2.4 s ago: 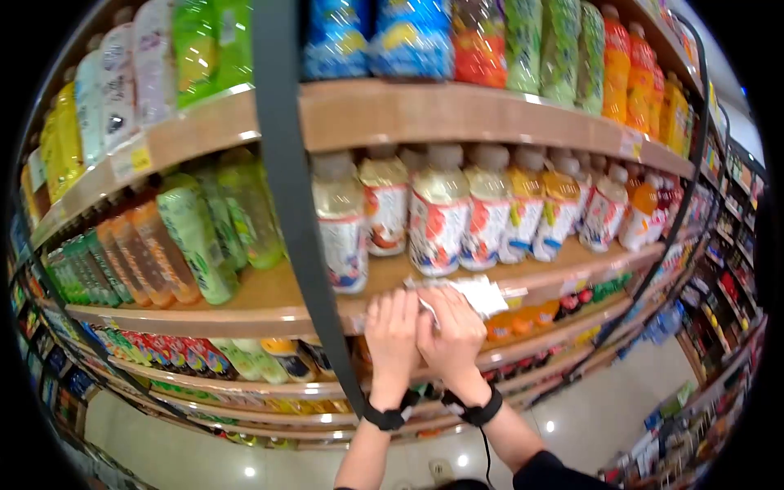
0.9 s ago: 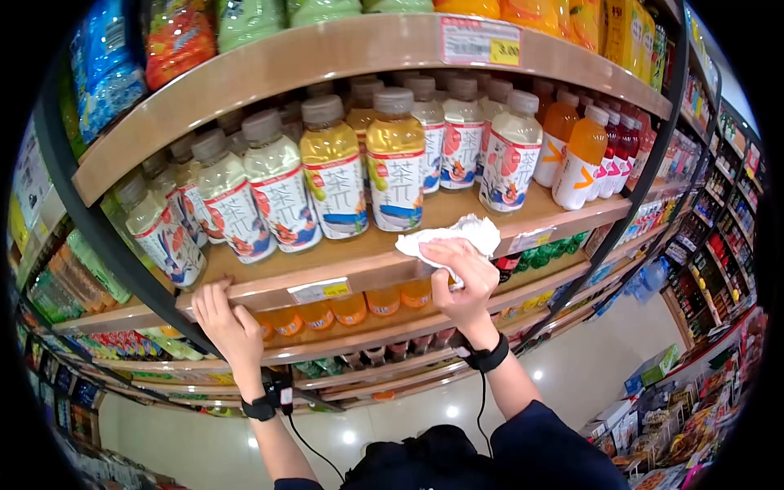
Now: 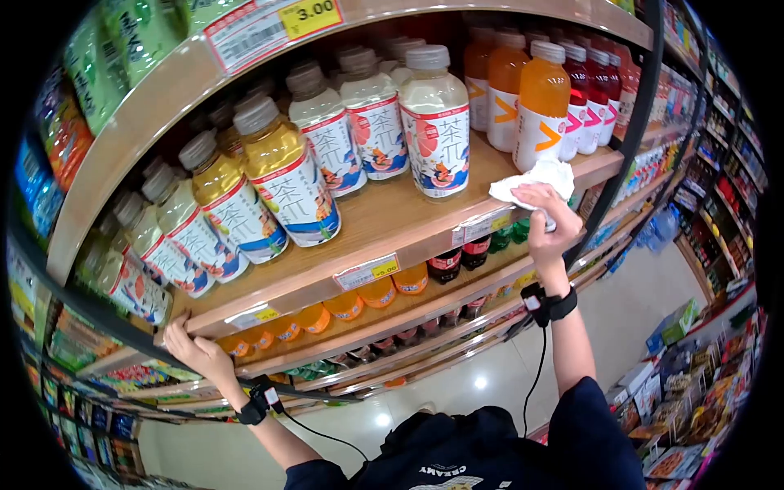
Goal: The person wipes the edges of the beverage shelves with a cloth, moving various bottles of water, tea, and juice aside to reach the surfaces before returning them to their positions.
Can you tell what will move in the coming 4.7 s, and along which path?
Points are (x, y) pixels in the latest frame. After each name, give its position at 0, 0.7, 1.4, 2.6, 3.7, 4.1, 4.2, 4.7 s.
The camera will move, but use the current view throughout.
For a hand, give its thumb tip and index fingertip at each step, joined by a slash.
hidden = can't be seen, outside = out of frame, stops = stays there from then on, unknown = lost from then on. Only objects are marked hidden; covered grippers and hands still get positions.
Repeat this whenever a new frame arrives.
white cleaning cloth: (535, 185) (605, 156) (616, 153) (578, 170) (365, 257) (245, 308) (221, 324) (88, 360)
left hand: (196, 336)/(186, 317) (195, 333)/(183, 316) (553, 146)/(526, 101) (481, 315)/(482, 305) (397, 425)/(391, 419) (322, 483)/(316, 479) outside/(306, 488) outside
right hand: (538, 207)/(522, 193) (609, 171)/(598, 162) (619, 168)/(610, 156) (573, 187)/(564, 177) (341, 287)/(324, 269) (238, 327)/(218, 317) (217, 341)/(198, 334) (106, 375)/(86, 365)

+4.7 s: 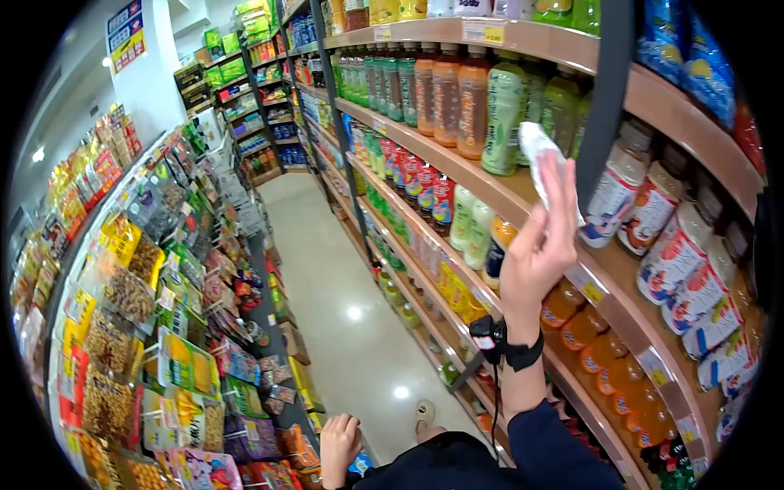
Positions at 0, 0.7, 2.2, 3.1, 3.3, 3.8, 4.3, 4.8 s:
white cleaning cloth: (548, 165) (450, 159) (382, 120) (344, 104) (332, 98) (326, 92) (316, 90) (315, 88)
left hand: (356, 430)/(355, 425) (330, 340)/(329, 337) (274, 240)/(272, 239) (277, 196)/(278, 195) (266, 187)/(266, 186) (250, 200)/(251, 199) (252, 174)/(252, 173) (281, 159)/(281, 159)
right hand: (540, 204)/(540, 162) (431, 161)/(430, 142) (378, 122)/(378, 112) (342, 106)/(343, 98) (331, 102)/(331, 95) (324, 93)/(323, 86) (313, 89)/(314, 85) (310, 89)/(313, 86)

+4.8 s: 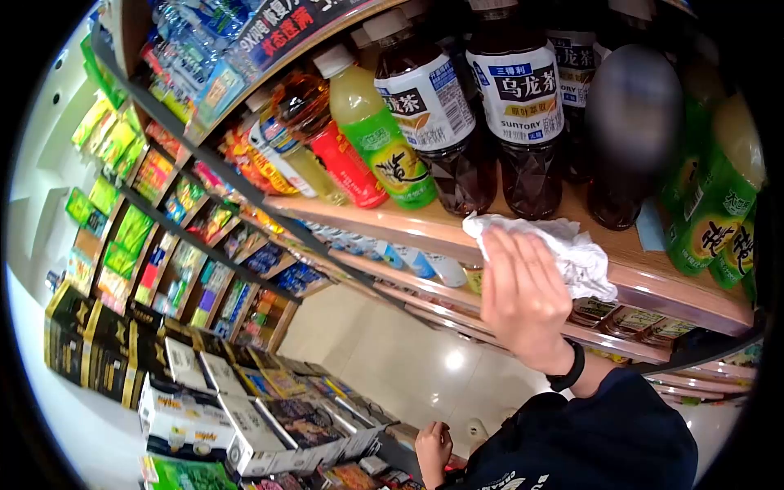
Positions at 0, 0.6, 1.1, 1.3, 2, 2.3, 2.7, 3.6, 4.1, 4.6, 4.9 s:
white cleaning cloth: (548, 254) (397, 224) (371, 225) (378, 224) (567, 252) (697, 295) (734, 313) (577, 257) (526, 246) (720, 302) (730, 306)
left hand: (444, 431)/(444, 429) (389, 371)/(390, 371) (359, 345)/(360, 346) (364, 340)/(365, 342) (446, 362)/(447, 362) (508, 400)/(508, 399) (524, 398)/(526, 399) (442, 346)/(442, 347) (448, 352)/(449, 354) (530, 373)/(531, 371) (525, 382)/(525, 382)
right hand: (498, 258)/(498, 235) (370, 230)/(362, 208) (358, 222)/(354, 205) (360, 224)/(356, 207) (532, 259)/(529, 241) (667, 294)/(673, 279) (715, 308)/(719, 298) (532, 255)/(532, 238) (475, 248)/(474, 226) (691, 302)/(695, 287) (712, 306)/(713, 292)

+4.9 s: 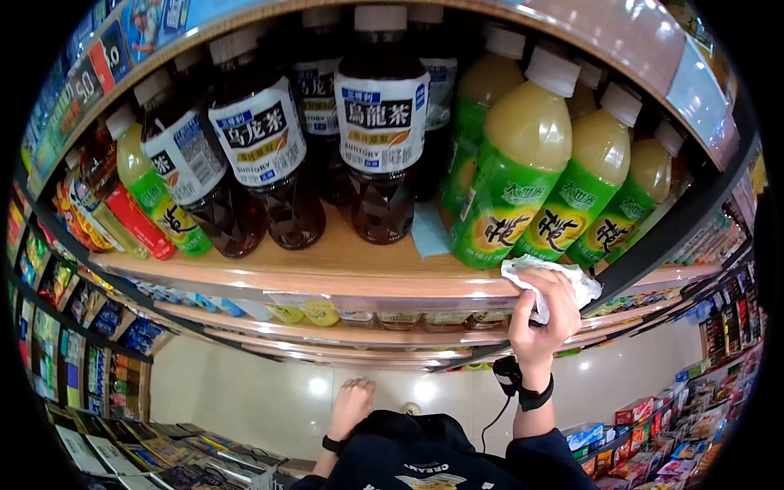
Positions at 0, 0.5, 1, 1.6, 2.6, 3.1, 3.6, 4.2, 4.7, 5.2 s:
white cleaning cloth: (552, 283) (487, 284) (308, 273) (432, 278) (575, 284) (575, 285) (447, 291) (292, 289) (504, 286) (575, 280)
left hand: (369, 393)/(369, 392) (319, 394)/(320, 396) (277, 391)/(278, 392) (329, 381)/(329, 381) (387, 375)/(366, 348) (349, 375)/(338, 346) (264, 379)/(252, 352) (240, 398)/(226, 373) (324, 395)/(311, 364) (356, 411)/(355, 388)
right hand: (528, 288)/(525, 276) (448, 286)/(445, 271) (263, 282)/(259, 267) (399, 288)/(390, 273) (554, 285)/(552, 273) (558, 282)/(554, 271) (426, 277)/(422, 265) (280, 277)/(271, 263) (487, 284)/(477, 266) (567, 282)/(560, 268)

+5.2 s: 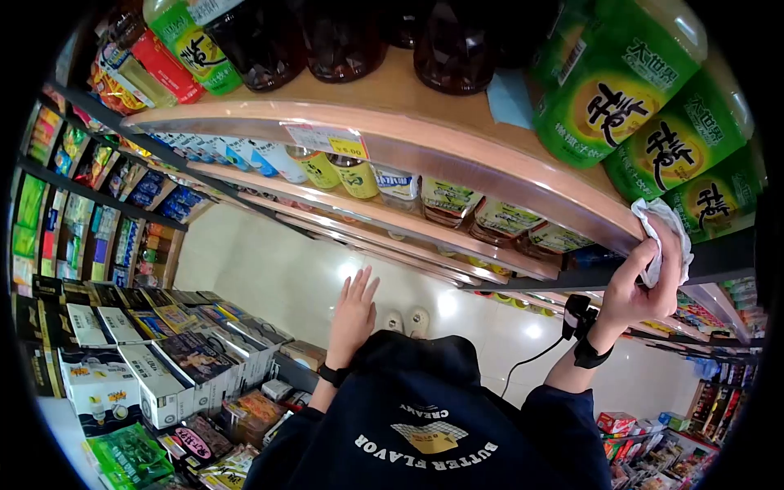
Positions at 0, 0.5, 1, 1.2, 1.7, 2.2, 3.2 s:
white cleaning cloth: (663, 240) (626, 211) (314, 110) (241, 109) (221, 108) (494, 152) (666, 246)
left hand: (369, 306)/(376, 280) (345, 309)/(349, 298) (278, 273)/(283, 263) (257, 274)/(262, 266) (258, 290)/(263, 282) (337, 302)/(344, 294) (364, 336)/(369, 330)
right hand: (654, 238)/(652, 216) (607, 205)/(602, 180) (309, 115)/(301, 93) (246, 112)/(237, 96) (223, 112)/(210, 101) (471, 150)/(455, 122) (647, 236)/(654, 220)

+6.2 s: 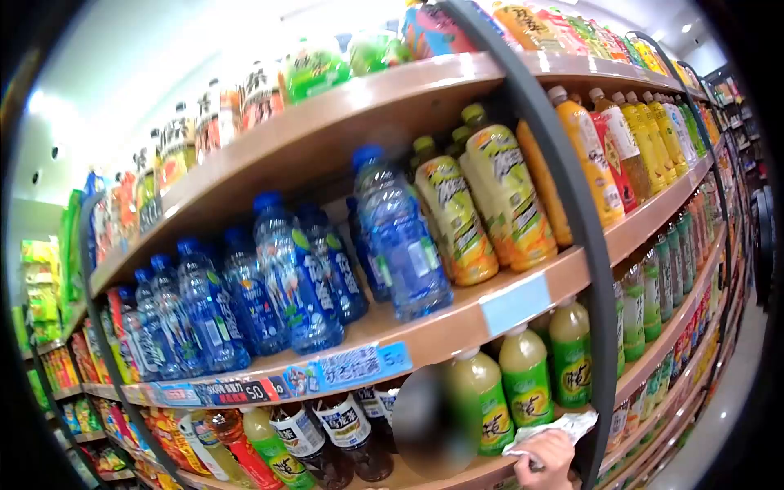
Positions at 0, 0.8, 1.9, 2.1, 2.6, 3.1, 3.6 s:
white cleaning cloth: hidden (399, 488) (531, 446) (539, 442) (504, 460) (408, 487) (432, 480)

